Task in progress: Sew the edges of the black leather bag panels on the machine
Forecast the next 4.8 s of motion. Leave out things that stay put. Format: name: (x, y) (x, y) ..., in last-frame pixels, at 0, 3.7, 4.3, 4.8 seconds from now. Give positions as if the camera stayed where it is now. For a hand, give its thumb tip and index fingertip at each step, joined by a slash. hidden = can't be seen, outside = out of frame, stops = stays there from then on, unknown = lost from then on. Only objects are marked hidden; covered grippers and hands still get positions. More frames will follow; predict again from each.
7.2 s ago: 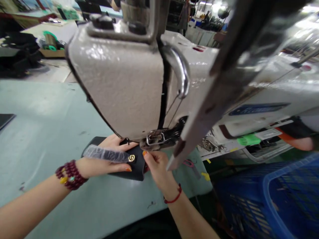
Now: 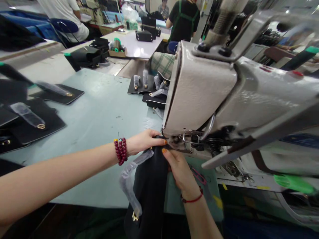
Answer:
black leather panel with wrapped handle: (149, 189) (144, 175) (152, 116) (152, 116)
black leather panel with wrapped handle: hidden outside outside (41, 130)
left hand: (167, 143)/(169, 144) (137, 176)/(128, 143) (8, 124)/(16, 109) (78, 142)/(87, 133)
right hand: (161, 148)/(163, 160) (145, 175)/(152, 164) (151, 125)/(153, 125) (138, 159)/(144, 154)

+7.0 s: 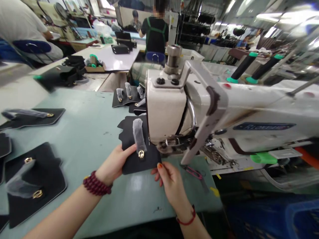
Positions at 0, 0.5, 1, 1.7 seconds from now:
black leather panel with wrapped handle: (140, 143) (136, 136) (140, 137) (135, 137)
right hand: (158, 163)/(153, 175) (159, 155)/(154, 165) (159, 155)/(157, 165) (160, 153)/(157, 164)

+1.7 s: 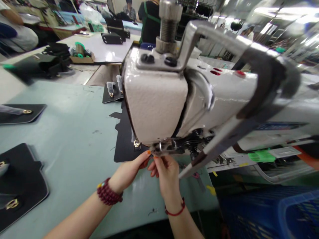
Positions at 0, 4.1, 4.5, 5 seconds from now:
black leather panel with wrapped handle: (134, 123) (134, 123) (118, 122) (57, 134)
black leather panel with wrapped handle: (128, 136) (129, 167) stops
pink thread snips: (194, 175) (188, 170) (190, 179) (137, 153)
left hand: (148, 156)/(145, 165) (127, 138)/(129, 134) (122, 121)/(120, 120) (58, 141)/(55, 136)
right hand: (155, 154)/(152, 165) (192, 172)/(191, 167) (197, 182)/(192, 176) (143, 156)/(147, 158)

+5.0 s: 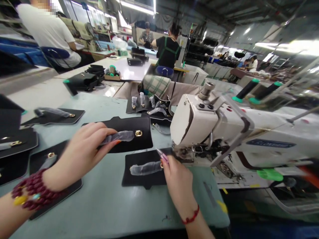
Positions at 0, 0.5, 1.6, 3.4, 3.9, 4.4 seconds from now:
black leather panel with wrapped handle: (121, 135) (161, 119) stops
black leather panel with wrapped handle: (147, 169) (147, 169) (140, 166) (136, 164) (140, 159) (148, 157)
pink thread snips: (163, 157) (193, 180) (205, 179) stops
left hand: (118, 140)/(115, 136) (157, 129)/(161, 129) (164, 164)/(162, 155) (168, 163)/(163, 158) unknown
right hand: (163, 161)/(165, 163) (196, 184)/(196, 179) (173, 165)/(169, 179) (172, 169)/(168, 184) (174, 162)/(170, 178) (172, 156)/(168, 176)

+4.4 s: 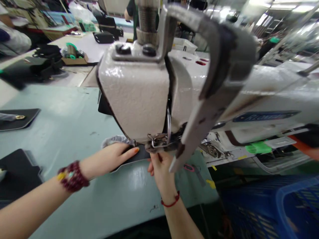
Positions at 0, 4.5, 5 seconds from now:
black leather panel with wrapped handle: (125, 153) (121, 178) (118, 194)
right hand: (151, 147)/(149, 169) (144, 153)/(136, 159) (144, 154)/(140, 170)

